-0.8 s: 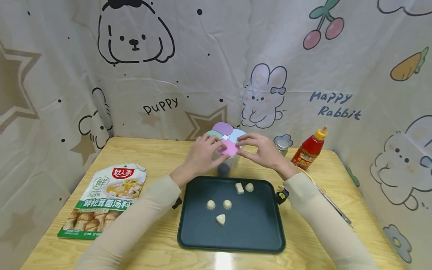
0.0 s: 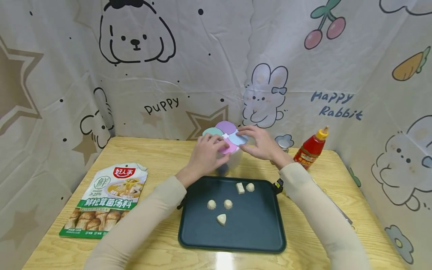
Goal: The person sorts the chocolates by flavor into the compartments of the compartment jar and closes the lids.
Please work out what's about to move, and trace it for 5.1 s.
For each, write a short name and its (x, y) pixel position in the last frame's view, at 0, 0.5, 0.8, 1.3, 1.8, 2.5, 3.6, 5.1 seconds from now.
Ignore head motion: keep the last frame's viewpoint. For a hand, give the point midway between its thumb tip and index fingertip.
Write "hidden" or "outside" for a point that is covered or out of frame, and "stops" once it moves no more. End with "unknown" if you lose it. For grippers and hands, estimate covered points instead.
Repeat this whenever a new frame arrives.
pink flip lid: (230, 148) (218, 140) (217, 137) (218, 135) (218, 135) (218, 135) (218, 135) hidden
light blue flip lid: (238, 139) (234, 143) (231, 146) (229, 147) (229, 146) (228, 146) (230, 142) (232, 134)
left hand: (228, 151) (218, 146) (216, 143) (218, 145) (218, 145) (218, 145) (222, 144) (223, 134)
right hand: (237, 140) (240, 148) (237, 153) (233, 152) (231, 151) (231, 151) (238, 144) (294, 176)

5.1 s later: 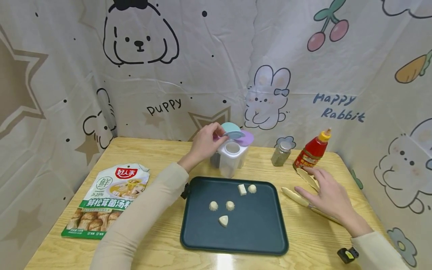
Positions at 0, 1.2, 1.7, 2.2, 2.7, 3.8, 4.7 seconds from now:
yellow-tipped metal tongs: (311, 195) (316, 199) (312, 194) (296, 195) (283, 194) (288, 178) (266, 152)
round white chocolate: (252, 189) (252, 189) (252, 189) (252, 189) (252, 189) (250, 166) (233, 145)
right hand: (297, 177) (316, 202) (311, 198) (292, 197) (283, 196) (288, 179) (268, 155)

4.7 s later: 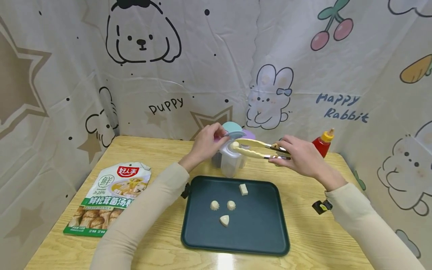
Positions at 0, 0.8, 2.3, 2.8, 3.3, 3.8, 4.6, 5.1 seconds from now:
yellow-tipped metal tongs: (269, 152) (282, 177) (273, 192) (278, 177) (276, 154) (269, 151) (273, 153) (270, 150)
rectangular white chocolate: (243, 189) (243, 189) (244, 191) (245, 173) (243, 147) (238, 145) (240, 147) hidden
right hand: (270, 155) (284, 180) (274, 195) (279, 182) (278, 159) (272, 156) stops

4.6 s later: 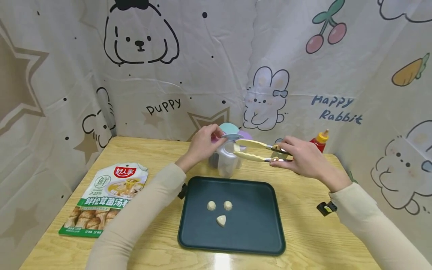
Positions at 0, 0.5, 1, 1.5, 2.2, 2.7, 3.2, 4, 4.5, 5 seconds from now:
yellow-tipped metal tongs: (269, 154) (266, 150) (271, 170) (265, 197) (259, 205) (264, 192) (270, 157) (263, 149) (270, 167) (262, 203)
round white chocolate: (227, 205) (227, 205) (227, 205) (227, 205) (227, 205) (231, 190) (236, 152) (232, 147) hidden hidden
right hand: (271, 158) (269, 155) (276, 176) (266, 199) (260, 206) (267, 195) (274, 163) (267, 155) (275, 173) (264, 204)

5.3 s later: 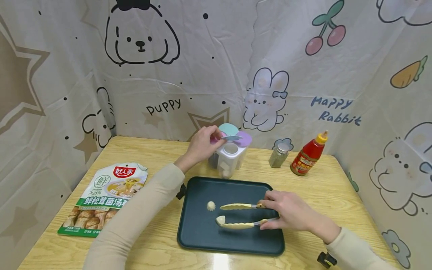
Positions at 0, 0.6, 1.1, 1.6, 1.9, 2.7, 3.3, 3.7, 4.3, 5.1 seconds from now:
yellow-tipped metal tongs: (256, 215) (253, 218) (258, 206) (268, 167) (266, 155) (266, 154) (257, 185) (246, 200) (241, 205) (263, 192)
triangular white chocolate: (221, 220) (220, 220) (223, 205) (235, 161) (234, 149) hidden hidden hidden hidden hidden
round white chocolate: (211, 205) (211, 205) (211, 205) (211, 205) (211, 205) (211, 205) (211, 205) (211, 205) (211, 206) (230, 188)
right hand: (258, 214) (255, 218) (260, 207) (272, 172) (269, 161) (268, 160) (260, 189) (249, 201) (243, 205) (265, 195)

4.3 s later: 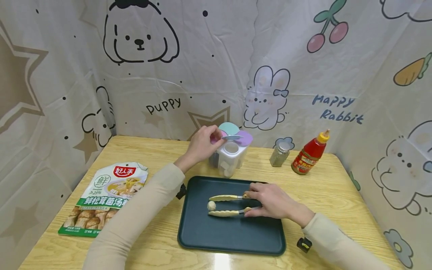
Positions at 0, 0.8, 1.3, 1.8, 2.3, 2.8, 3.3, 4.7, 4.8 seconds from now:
yellow-tipped metal tongs: (242, 205) (264, 192) (273, 163) (267, 153) (266, 153) (287, 168) (306, 189) (319, 205) (320, 205)
round white chocolate: (211, 205) (230, 188) (239, 155) (234, 147) hidden hidden hidden hidden hidden
right hand: (244, 205) (266, 195) (277, 168) (269, 158) (268, 158) (289, 176) (309, 193) (319, 201) (317, 197)

